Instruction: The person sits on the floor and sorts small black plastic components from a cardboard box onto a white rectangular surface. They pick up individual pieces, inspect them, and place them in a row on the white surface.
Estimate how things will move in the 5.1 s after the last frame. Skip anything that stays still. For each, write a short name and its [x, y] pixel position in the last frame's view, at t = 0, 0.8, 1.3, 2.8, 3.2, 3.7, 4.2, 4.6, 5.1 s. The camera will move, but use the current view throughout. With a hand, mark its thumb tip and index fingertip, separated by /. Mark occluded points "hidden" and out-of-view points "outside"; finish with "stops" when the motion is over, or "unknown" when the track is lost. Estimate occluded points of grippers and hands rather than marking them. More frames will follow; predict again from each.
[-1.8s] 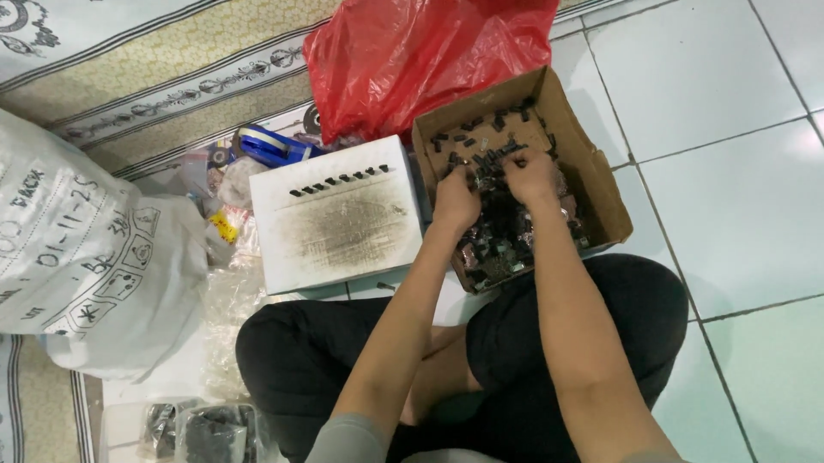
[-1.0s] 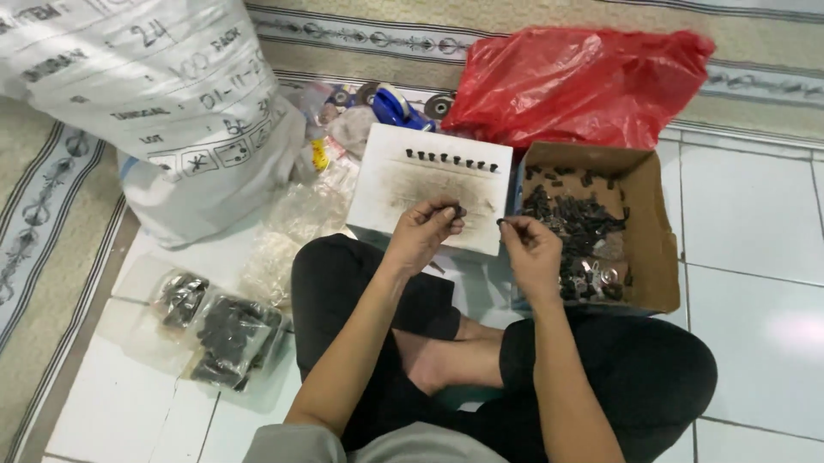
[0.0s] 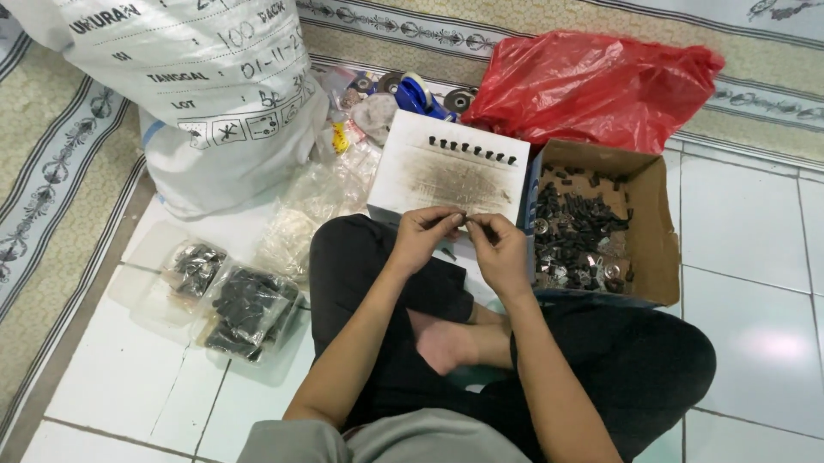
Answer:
small black plastic piece: [465, 220] [463, 215] [446, 174] [511, 163] stops
left hand: [461, 217]/[462, 211] [460, 218]/[463, 210] [429, 169]/[434, 159] [414, 156]/[409, 139] [420, 191]/[425, 183] [448, 254]/[446, 252] [445, 253]/[444, 251] [487, 245]/[488, 243] [559, 204]/[557, 207]
right hand: [471, 221]/[468, 222] [470, 218]/[465, 219] [448, 175]/[451, 170] [505, 163]/[508, 158] [501, 193]/[503, 184] [466, 191]/[467, 173] [449, 194]/[448, 177] [624, 234]/[627, 238] [568, 223]/[567, 221]

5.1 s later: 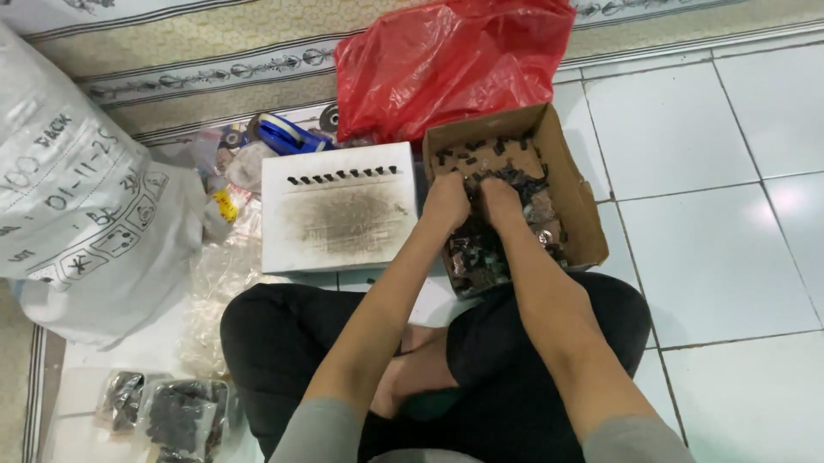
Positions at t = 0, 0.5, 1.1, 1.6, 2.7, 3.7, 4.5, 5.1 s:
small black plastic piece: hidden hidden hidden hidden [439, 200] [274, 249] [294, 236] [254, 213]
left hand: [459, 191]/[460, 194] [474, 193]/[473, 199] [487, 188]/[490, 187] [485, 188]/[486, 186] [373, 222]/[377, 208] [288, 246]/[288, 233] [299, 236]/[299, 224] [258, 226]/[253, 206]
right hand: [485, 200]/[485, 197] [500, 203]/[500, 197] [499, 190]/[497, 184] [496, 189]/[495, 185] [441, 195]/[443, 196] [294, 244]/[295, 242] [314, 231]/[312, 235] [271, 208]/[271, 200]

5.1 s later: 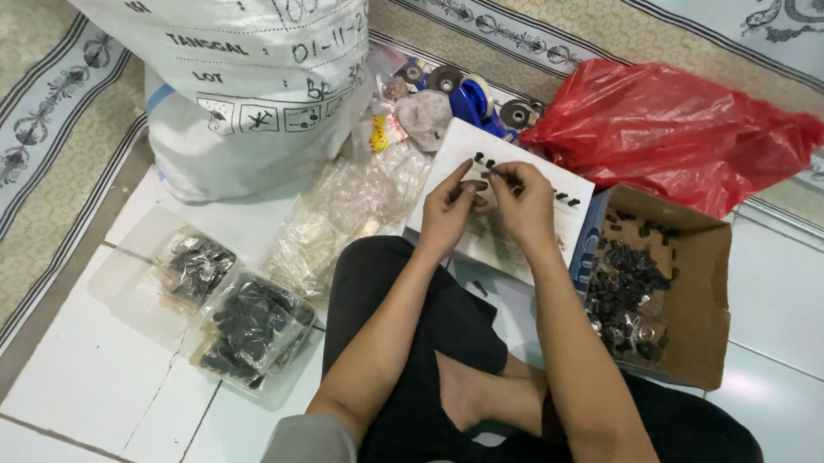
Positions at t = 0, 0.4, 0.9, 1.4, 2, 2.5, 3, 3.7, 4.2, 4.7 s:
small black plastic piece: [487, 175] [472, 149] [466, 151] [462, 158] stops
left hand: [472, 186]/[471, 163] [469, 197]/[462, 173] [472, 197]/[466, 176] [512, 220]/[514, 202] [585, 281]/[582, 278] [594, 280]/[591, 280] [608, 266]/[606, 270] [611, 279]/[606, 288] [610, 282]/[609, 281] [605, 285]/[607, 283]
right hand: [490, 176]/[494, 168] [472, 152]/[474, 148] [469, 155]/[475, 142] [632, 271]/[640, 267] [615, 299]/[610, 290] [618, 290]/[609, 281] [586, 292]/[584, 298] [594, 301]/[587, 304] [612, 306]/[606, 298] [598, 299]/[594, 295]

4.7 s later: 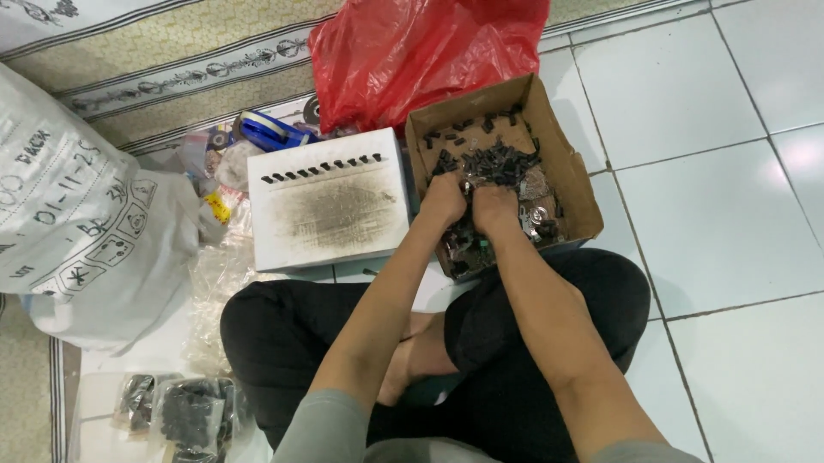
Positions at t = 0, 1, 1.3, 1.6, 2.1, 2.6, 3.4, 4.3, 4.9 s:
left hand: [454, 196]/[462, 192] [458, 193]/[463, 190] [459, 209]/[460, 211] [455, 182]/[455, 175] [457, 157]/[458, 161] [454, 160]/[458, 167] [482, 139]/[469, 149] [472, 140]/[465, 149] [453, 165]/[455, 171]
right hand: [483, 206]/[484, 204] [496, 159]/[510, 143] [496, 170]/[496, 156] [490, 166]/[486, 160] [506, 172]/[505, 176] [506, 183]/[501, 186] [486, 143]/[487, 139] [471, 146]/[474, 137] [498, 161]/[495, 156]

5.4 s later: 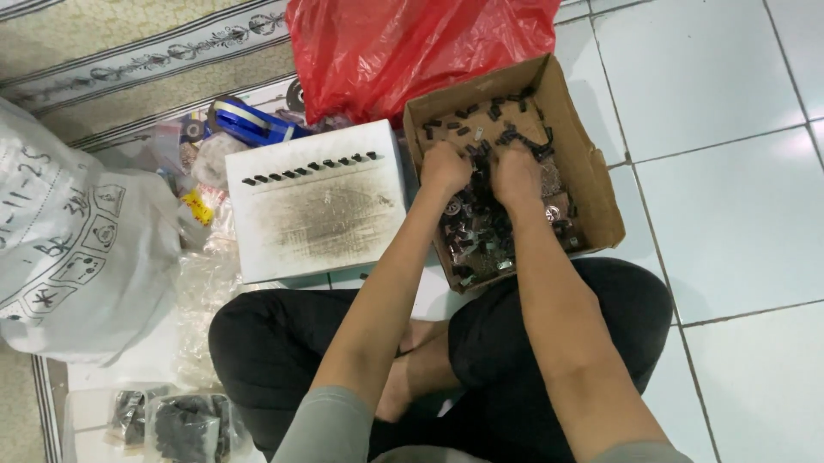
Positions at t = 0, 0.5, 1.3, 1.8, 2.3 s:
left hand: [463, 159]/[464, 172] [467, 167]/[466, 180] [474, 151]/[465, 164] [469, 154]/[461, 161] [483, 155]/[484, 168]
right hand: [499, 158]/[499, 164] [491, 172]/[487, 176] [479, 157]/[479, 150] [480, 159]/[481, 153] [532, 124]/[534, 129]

